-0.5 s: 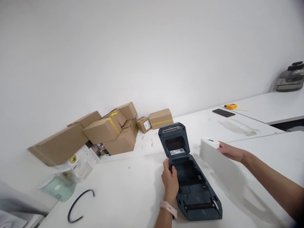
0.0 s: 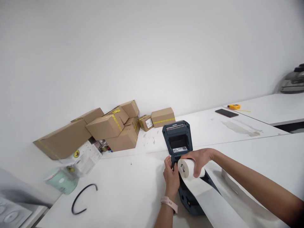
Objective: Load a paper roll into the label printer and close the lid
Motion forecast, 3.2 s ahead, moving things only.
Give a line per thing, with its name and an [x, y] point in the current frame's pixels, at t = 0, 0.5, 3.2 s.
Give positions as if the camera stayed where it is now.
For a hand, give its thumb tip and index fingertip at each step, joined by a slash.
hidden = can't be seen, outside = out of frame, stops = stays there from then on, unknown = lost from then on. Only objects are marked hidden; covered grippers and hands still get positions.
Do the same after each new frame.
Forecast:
left hand: [175, 164]/[171, 157] [175, 164]/[173, 158] [186, 188]/[175, 183]
right hand: [197, 180]/[182, 167] [189, 183]/[180, 166] [210, 188]/[210, 175]

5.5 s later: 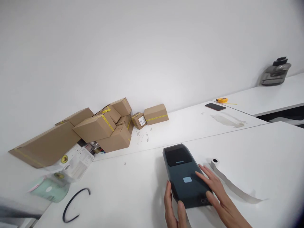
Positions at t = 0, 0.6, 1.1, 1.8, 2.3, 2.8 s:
left hand: [176, 198]/[169, 183] [173, 197]/[166, 185] [161, 158]/[159, 153] [167, 159]/[163, 155] stops
right hand: [203, 189]/[194, 173] [209, 184]/[201, 168] [183, 139]/[180, 127] [175, 162]/[171, 157] [184, 177]/[172, 164] unknown

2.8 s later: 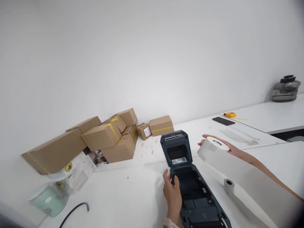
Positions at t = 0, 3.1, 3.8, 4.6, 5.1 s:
dark teal label printer: [195, 190] [195, 190] [195, 190] [199, 196] [207, 200]
small white paper roll: [229, 186] [191, 187] [193, 193] [192, 193] hidden
left hand: [174, 175]/[168, 170] [197, 210]/[194, 193] outside outside unknown

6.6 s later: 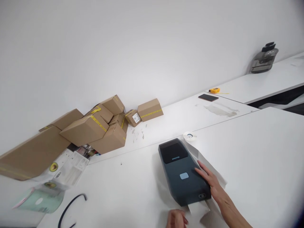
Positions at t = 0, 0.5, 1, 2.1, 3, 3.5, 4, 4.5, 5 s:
small white paper roll: hidden hidden hidden [178, 167] [178, 167] [199, 160] [218, 154] stops
large white paper roll: [190, 139] [190, 139] [190, 139] [190, 139] [190, 139] [190, 139] [190, 139] [189, 139] [175, 159]
right hand: [207, 185]/[195, 169] [203, 184]/[192, 173] [190, 187]/[182, 177] [172, 128]/[169, 127] [181, 170]/[176, 167] unknown

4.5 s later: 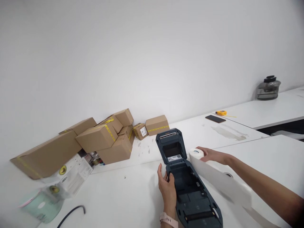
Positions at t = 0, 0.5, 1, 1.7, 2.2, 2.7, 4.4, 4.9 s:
large white paper roll: [197, 158] [183, 176] [184, 179] stops
left hand: [171, 173]/[161, 165] [169, 172]/[159, 166] [169, 173]/[159, 166] [171, 173]/[166, 167] [158, 185]/[157, 178] [184, 201]/[171, 193] unknown
right hand: [199, 161]/[193, 153] [190, 188]/[176, 172] [185, 192]/[173, 174] [176, 126]/[173, 126] [191, 161]/[183, 158] [207, 192]/[205, 178] [197, 207]/[189, 198] [225, 203]/[210, 187]

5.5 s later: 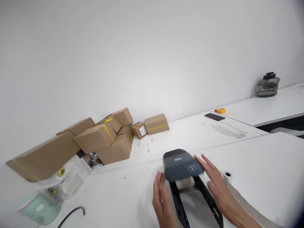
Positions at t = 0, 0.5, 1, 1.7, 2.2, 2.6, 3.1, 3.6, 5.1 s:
large white paper roll: [184, 182] [184, 182] [184, 179] [183, 179] [184, 181] [185, 182] [211, 147] [201, 152] [201, 158]
left hand: [159, 185]/[157, 174] [171, 171]/[165, 166] [170, 172]/[162, 165] [170, 173]/[161, 165] [169, 173]/[161, 164] [169, 173]/[159, 165] [169, 173]/[159, 165] [169, 172]/[159, 165] [173, 173]/[165, 164]
right hand: [204, 177]/[196, 158] [173, 129]/[171, 123] [183, 184]/[171, 166] [170, 148]/[167, 147] unknown

